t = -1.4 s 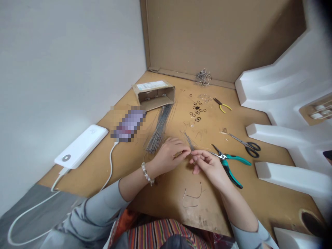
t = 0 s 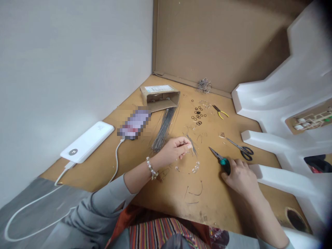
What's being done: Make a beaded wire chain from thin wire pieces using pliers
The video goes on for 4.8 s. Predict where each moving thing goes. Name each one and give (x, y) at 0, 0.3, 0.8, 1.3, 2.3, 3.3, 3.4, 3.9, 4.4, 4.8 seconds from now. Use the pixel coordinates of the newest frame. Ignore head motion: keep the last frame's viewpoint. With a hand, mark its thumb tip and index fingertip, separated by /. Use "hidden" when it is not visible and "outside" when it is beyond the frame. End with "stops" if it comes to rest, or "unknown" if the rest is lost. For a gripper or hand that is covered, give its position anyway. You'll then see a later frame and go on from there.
green-handled long-nose pliers: (224, 163) (224, 170) (217, 168) (217, 170) (219, 173) (222, 171) (222, 172) (220, 174) (220, 158) (209, 149)
beaded wire chain: (188, 163) (186, 163) (186, 163) (186, 163) (189, 165) (193, 156) (193, 156) (191, 157) (192, 161) (193, 164)
left hand: (192, 146)/(189, 149) (191, 147)/(189, 150) (191, 149)/(190, 152) (191, 149)/(190, 153) (194, 150)/(191, 152) (191, 146)/(192, 145) (190, 147)/(192, 146) (191, 143)/(190, 148) (194, 147)/(192, 153) (194, 154)/(194, 156)
right hand: (227, 169)/(228, 160) (226, 178)/(221, 171) (225, 178)/(218, 168) (224, 178)/(218, 169) (227, 183)/(218, 176) (227, 181)/(219, 175) (227, 181)/(219, 174) (226, 183)/(218, 171) (215, 166)/(216, 160) (202, 156)/(203, 150)

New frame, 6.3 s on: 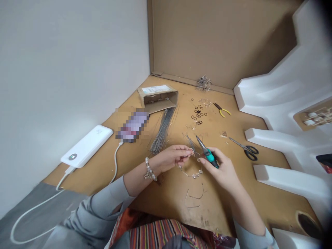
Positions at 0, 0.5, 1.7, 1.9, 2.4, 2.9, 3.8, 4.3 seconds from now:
green-handled long-nose pliers: (209, 156) (215, 170) (213, 170) (212, 171) (212, 171) (214, 171) (227, 164) (233, 163)
beaded wire chain: (191, 167) (189, 164) (190, 163) (190, 163) (192, 163) (192, 163) (191, 163) (190, 160)
left hand: (193, 153)/(193, 156) (193, 150)/(191, 155) (194, 150)/(187, 154) (193, 149)/(186, 154) (192, 147)/(186, 154) (193, 148)/(186, 154) (189, 146)/(189, 148) (190, 146)/(189, 148)
right hand: (202, 160)/(203, 152) (218, 175)/(217, 164) (216, 174)/(217, 165) (215, 175)/(216, 167) (215, 174)/(216, 166) (217, 174)/(218, 165) (225, 166)/(231, 163) (206, 156)/(203, 152)

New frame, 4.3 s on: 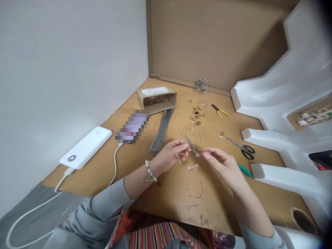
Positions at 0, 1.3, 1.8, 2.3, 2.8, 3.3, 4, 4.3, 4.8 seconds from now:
beaded wire chain: (189, 160) (192, 163) (195, 156) (194, 158) (191, 159) (193, 162) (192, 165) (191, 158) (191, 160)
left hand: (189, 146)/(188, 148) (191, 150)/(193, 153) (191, 148)/(191, 150) (190, 153)/(189, 156) (191, 150)/(191, 151) (192, 152)/(188, 157) (193, 152)/(187, 157) (187, 143)/(183, 150) (192, 154)/(187, 153)
right hand: (205, 156)/(202, 152) (200, 152)/(194, 154) (206, 145)/(202, 148) (203, 148)/(198, 151) (199, 152)/(198, 152) (195, 155)/(194, 156) (195, 157)/(194, 158) (200, 155)/(197, 152) (198, 157)/(195, 152)

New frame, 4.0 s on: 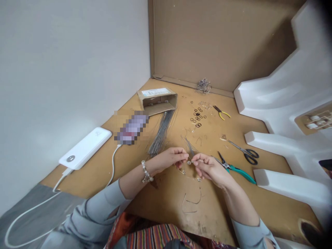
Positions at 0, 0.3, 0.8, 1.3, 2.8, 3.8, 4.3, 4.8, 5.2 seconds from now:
beaded wire chain: (190, 169) (189, 162) (189, 164) (187, 159) (184, 172) stops
short thin wire piece: hidden hidden hidden (198, 143) (198, 140) (185, 160) (184, 161) (186, 162) (188, 160)
left hand: (191, 156)/(185, 161) (185, 146)/(180, 153) (190, 157)/(185, 156) (184, 148)/(182, 157) (189, 160)/(187, 167) (186, 152)/(185, 154) (186, 158)/(187, 157) (188, 160)/(187, 159) (187, 160)/(187, 160)
right hand: (193, 161)/(192, 162) (198, 159)/(196, 156) (196, 160)/(194, 155) (195, 157)/(192, 153) (202, 142)/(200, 143) (187, 164)/(185, 164) (187, 164)/(183, 169) (189, 164)/(183, 166) (190, 164)/(190, 168)

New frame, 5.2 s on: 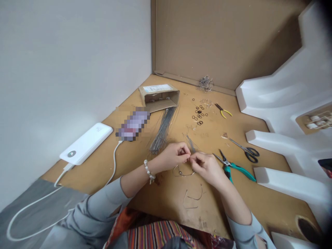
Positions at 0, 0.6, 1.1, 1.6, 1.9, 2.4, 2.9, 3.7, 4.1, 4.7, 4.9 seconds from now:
short thin wire piece: (190, 158) (191, 156) (192, 152) (192, 150) (190, 152) (191, 152) (190, 153) stops
left hand: (189, 158)/(189, 157) (189, 155)/(190, 158) (191, 151)/(189, 144) (189, 147)/(189, 147) (191, 149)/(189, 150) (192, 151)/(189, 153) (189, 151)/(186, 154) (191, 153)/(188, 155) (191, 154)/(188, 155) (190, 154)/(188, 155) (189, 154)/(187, 156)
right hand: (192, 161)/(192, 166) (194, 158)/(193, 162) (194, 155)/(192, 159) (196, 153)/(192, 151) (195, 155)/(189, 153) (192, 153)/(189, 156) (193, 156)/(190, 156) (191, 157)/(190, 160) stops

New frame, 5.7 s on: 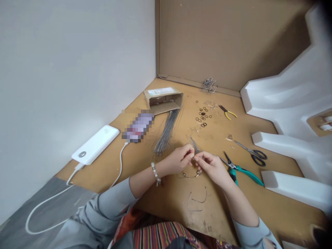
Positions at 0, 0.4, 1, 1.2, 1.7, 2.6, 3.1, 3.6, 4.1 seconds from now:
beaded wire chain: (191, 170) (191, 171) (190, 170) (190, 168) (192, 170) (195, 172) (195, 172) (193, 163) (194, 153)
left hand: (193, 154)/(192, 158) (197, 164)/(195, 165) (193, 153)/(190, 156) (190, 157)/(186, 152) (190, 159)/(189, 161) (194, 157)/(198, 154) (199, 161)/(198, 157) (196, 151)/(191, 152) (190, 144)/(187, 145)
right hand: (195, 158)/(194, 163) (200, 157)/(196, 155) (203, 154)/(202, 157) (204, 152)/(204, 155) (199, 156)/(200, 158) (201, 158)/(201, 161) (196, 158)/(196, 161) (198, 161)/(196, 157) (206, 150)/(200, 152)

